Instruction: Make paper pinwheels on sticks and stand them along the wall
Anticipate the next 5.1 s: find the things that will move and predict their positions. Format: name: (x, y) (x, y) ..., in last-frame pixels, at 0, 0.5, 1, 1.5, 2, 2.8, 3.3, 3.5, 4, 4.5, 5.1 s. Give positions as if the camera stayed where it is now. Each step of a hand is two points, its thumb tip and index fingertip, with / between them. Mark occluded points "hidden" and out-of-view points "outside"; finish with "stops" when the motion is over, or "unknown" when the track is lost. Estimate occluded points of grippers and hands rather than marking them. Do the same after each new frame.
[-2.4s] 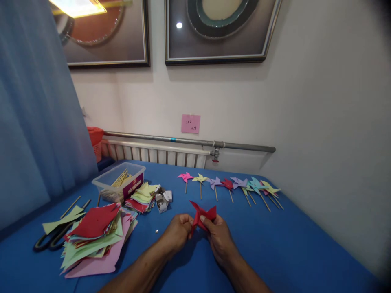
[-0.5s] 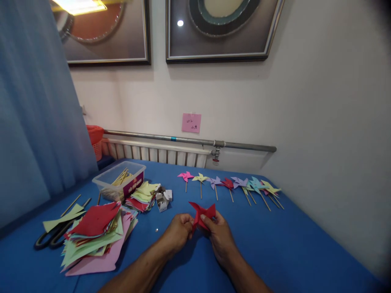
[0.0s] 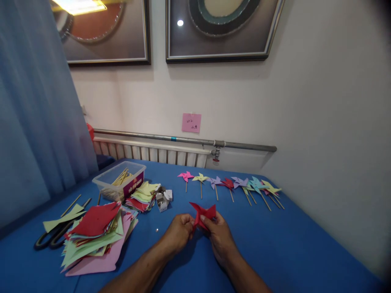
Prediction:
red paper pinwheel on a stick: (202, 215) (203, 215) (202, 216) (201, 215) (189, 202) (191, 198) (195, 198) (194, 198) (193, 198) (190, 199) (193, 198)
left hand: (198, 221)/(194, 228) (199, 220)/(194, 229) (199, 221)/(194, 229) (197, 222)/(194, 229) (189, 218)/(189, 216) (192, 211)/(192, 215) (190, 207)/(189, 212) (183, 204)/(185, 203) (190, 211)/(188, 217) (180, 202)/(178, 207) (185, 204)/(183, 208)
right hand: (200, 214)/(202, 211) (200, 214)/(203, 211) (200, 214)/(203, 211) (200, 213)/(202, 211) (205, 210)/(204, 216) (188, 227)/(190, 231) (190, 224)/(191, 231) (190, 225)/(191, 231) (191, 226)/(191, 232) (190, 228)/(190, 233) (190, 224)/(191, 231)

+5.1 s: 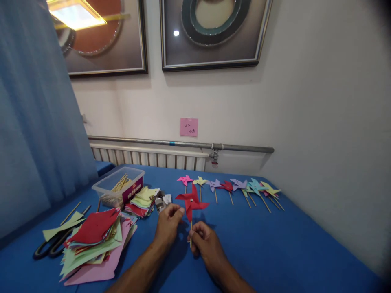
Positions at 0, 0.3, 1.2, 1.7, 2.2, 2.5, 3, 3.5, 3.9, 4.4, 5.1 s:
red paper pinwheel on a stick: (192, 201) (191, 202) (192, 200) (190, 201) (189, 202) (194, 199) (192, 199) (180, 194) (183, 196) (185, 194) (184, 199)
left hand: (183, 208)/(182, 212) (190, 217)/(185, 224) (183, 207)/(180, 211) (188, 214)/(184, 221) (178, 204)/(176, 205) (187, 212)/(183, 215) (195, 219)/(193, 224) (188, 211)/(186, 218) (190, 212)/(188, 219) stops

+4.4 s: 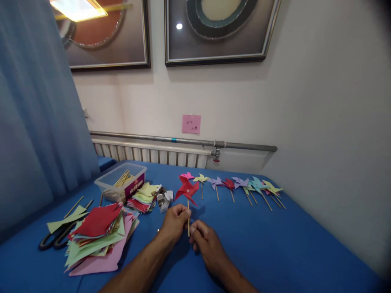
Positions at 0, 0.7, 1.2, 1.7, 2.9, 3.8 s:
red paper pinwheel on a stick: (188, 191) (186, 196) (191, 199) (190, 198) (186, 196) (188, 198)
left hand: (192, 209)/(188, 216) (192, 211)/(190, 216) (194, 215)/(190, 221) (194, 211)/(188, 220) (197, 213)/(192, 221) (200, 215)/(196, 222)
right hand: (191, 227)/(191, 235) (195, 230)/(195, 236) (194, 235)/(195, 242) (198, 236)/(197, 243) unknown

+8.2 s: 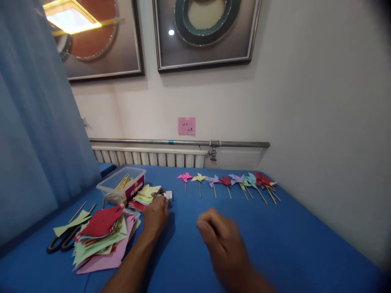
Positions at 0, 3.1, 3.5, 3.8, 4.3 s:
pale yellow paper square with slits: (149, 192) (208, 207) (202, 218) (198, 214) (201, 216)
left hand: (164, 200)/(166, 203) (206, 219)/(207, 218) (196, 206)/(192, 208) (194, 203)/(189, 206) (194, 205)/(193, 208)

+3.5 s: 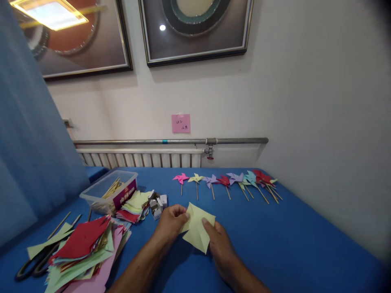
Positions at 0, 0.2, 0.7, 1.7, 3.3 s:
left hand: (191, 212)/(187, 215) (189, 209)/(184, 212) (189, 211)/(188, 215) (189, 222)/(199, 223) (187, 222)/(199, 225)

